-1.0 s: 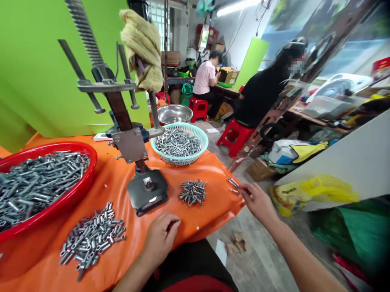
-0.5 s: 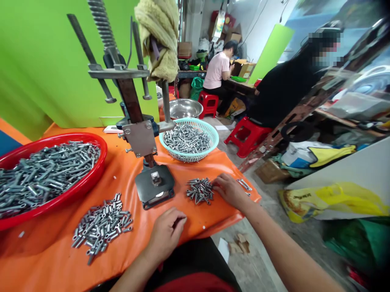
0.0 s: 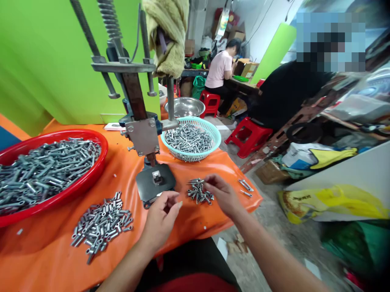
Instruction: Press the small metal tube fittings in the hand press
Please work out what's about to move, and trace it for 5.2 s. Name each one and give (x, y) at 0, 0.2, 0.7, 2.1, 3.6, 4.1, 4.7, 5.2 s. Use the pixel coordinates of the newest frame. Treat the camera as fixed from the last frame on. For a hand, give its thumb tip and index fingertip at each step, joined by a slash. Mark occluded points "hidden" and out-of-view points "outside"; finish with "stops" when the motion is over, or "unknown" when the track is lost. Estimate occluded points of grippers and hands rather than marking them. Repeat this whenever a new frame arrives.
press lever wrapped in yellow cloth: (167, 34) (167, 34) (167, 34) (167, 34) (166, 188) (156, 177) (162, 174) (174, 176)
small metal tube fitting: hidden (177, 197) (152, 199) (152, 175) (158, 175) (159, 176) (158, 175) (155, 173)
thin metal pin: (197, 181) (180, 194) (158, 205) (153, 172) hidden hidden hidden hidden
left hand: (181, 203)/(181, 197) (182, 198)/(184, 195) (136, 181)/(148, 183) (155, 177)/(156, 174) (161, 181)/(155, 172) (160, 179)/(157, 173) (160, 176)/(157, 171) (157, 173)/(157, 176)
right hand: (206, 184)/(205, 182) (182, 191)/(181, 190) (160, 207)/(162, 202) (151, 172)/(157, 173) (165, 165)/(184, 160) (176, 171)/(175, 168) stops

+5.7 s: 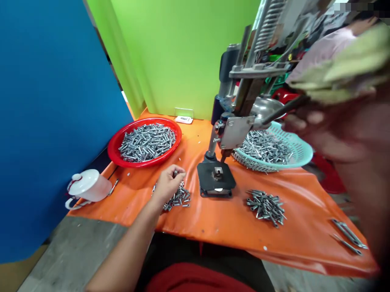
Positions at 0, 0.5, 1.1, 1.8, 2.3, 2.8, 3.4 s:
press lever wrapped in yellow cloth: (283, 123) (317, 42) stops
small metal tube fitting: hidden hidden (225, 198) (212, 174) (215, 173) stops
left hand: (186, 174)/(186, 174) (186, 191)/(188, 192) (223, 197)/(219, 195) (215, 177)/(215, 166) (217, 174)/(217, 168) (238, 200)/(241, 196) (222, 172)/(221, 169)

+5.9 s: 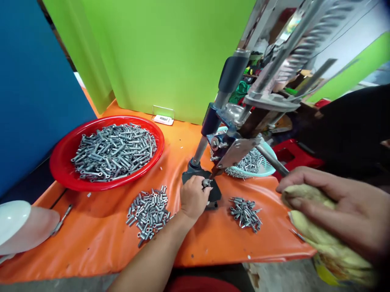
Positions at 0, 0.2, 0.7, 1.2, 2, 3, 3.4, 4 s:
press lever wrapped in yellow cloth: (320, 231) (280, 213) (239, 194) (353, 142) (361, 81) stops
small metal tube fitting: (206, 183) (206, 183) (208, 185) (195, 202) hidden hidden hidden hidden
small metal tube fitting: hidden hidden hidden hidden (180, 212) (201, 186) stops
thin metal pin: hidden hidden hidden hidden (206, 213) (207, 184) hidden hidden
left hand: (209, 187)/(204, 182) (208, 187)/(205, 181) (214, 184)/(210, 181) (201, 190)/(199, 192) (182, 214)/(183, 214) (203, 189)/(204, 180) (204, 188)/(205, 180) (210, 185)/(209, 183)
right hand: (285, 198)/(282, 188) (277, 200)/(269, 195) (239, 189)/(238, 183) (292, 152)/(279, 158) (216, 221)/(211, 214) (211, 187)/(207, 183) (260, 210)/(253, 208) (255, 205)/(254, 202)

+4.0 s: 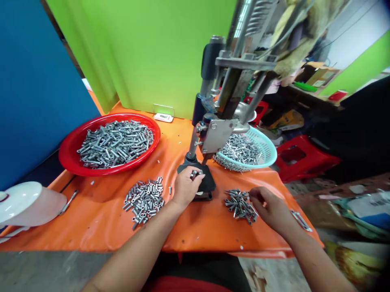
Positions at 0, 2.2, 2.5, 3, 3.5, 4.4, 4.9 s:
press lever wrapped in yellow cloth: (299, 36) (284, 203) (237, 185) (245, 195) (309, 20) stops
small metal tube fitting: (195, 174) (198, 173) (198, 174) (197, 171) (170, 169) hidden hidden
left hand: (202, 174)/(201, 173) (201, 177)/(197, 172) (202, 177)/(198, 172) (205, 172)/(202, 174) (179, 170)/(180, 168) (199, 184)/(200, 179) (197, 178)/(198, 170)
right hand: (249, 195)/(248, 193) (251, 171)/(255, 165) (237, 178)/(234, 174) (245, 179)/(239, 177) (329, 62)/(257, 88) (205, 182)/(205, 183) (200, 176)/(198, 175)

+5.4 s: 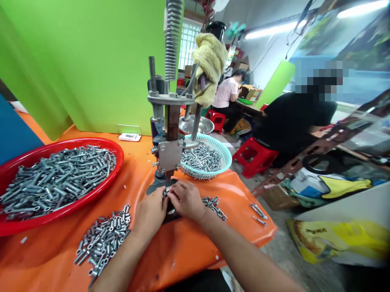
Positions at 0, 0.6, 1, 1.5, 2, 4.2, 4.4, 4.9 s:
press lever wrapped in yellow cloth: (208, 69) (208, 69) (208, 69) (208, 69) (208, 69) (201, 210) (189, 204) (191, 205)
small metal tube fitting: (166, 192) (164, 194) (163, 197) (172, 215) (168, 212) (168, 194) (169, 194) (164, 192)
thin metal pin: hidden hidden (203, 204) (190, 207) (180, 206) hidden hidden hidden
left hand: (165, 196)/(166, 188) (166, 196)/(166, 188) (167, 198)/(165, 186) (180, 214)/(183, 213) (180, 210)/(179, 213) (169, 196)/(166, 190) (171, 195)/(167, 191) (172, 190)/(171, 191)
right hand: (169, 194)/(170, 193) (195, 195)/(196, 190) (206, 200)/(205, 201) (181, 211)/(182, 211) (181, 203)/(180, 200) (196, 189)/(204, 189) (197, 191)/(195, 188) (194, 193)/(193, 189)

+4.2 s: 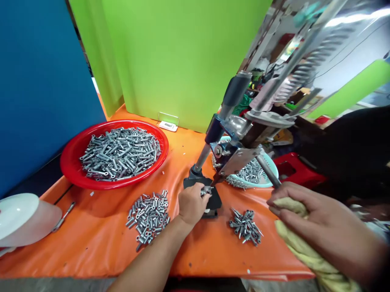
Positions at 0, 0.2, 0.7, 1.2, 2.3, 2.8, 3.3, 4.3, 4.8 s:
press lever wrapped in yellow cloth: (302, 239) (262, 221) (260, 220) (376, 130) (349, 75) stops
left hand: (207, 194)/(204, 188) (208, 194)/(205, 188) (215, 191)/(212, 191) (157, 147)/(151, 136) (178, 225)/(176, 199) (184, 217)/(181, 210) (186, 209)/(187, 207) (204, 195)/(208, 188) (208, 200)/(210, 184)
right hand: (272, 206)/(276, 208) (253, 203)/(250, 199) (251, 205)/(249, 200) (380, 116)/(306, 132) (268, 121)/(270, 120) (265, 122)/(269, 125) (277, 133)/(289, 122) (213, 192)/(207, 189) (245, 216)/(242, 216)

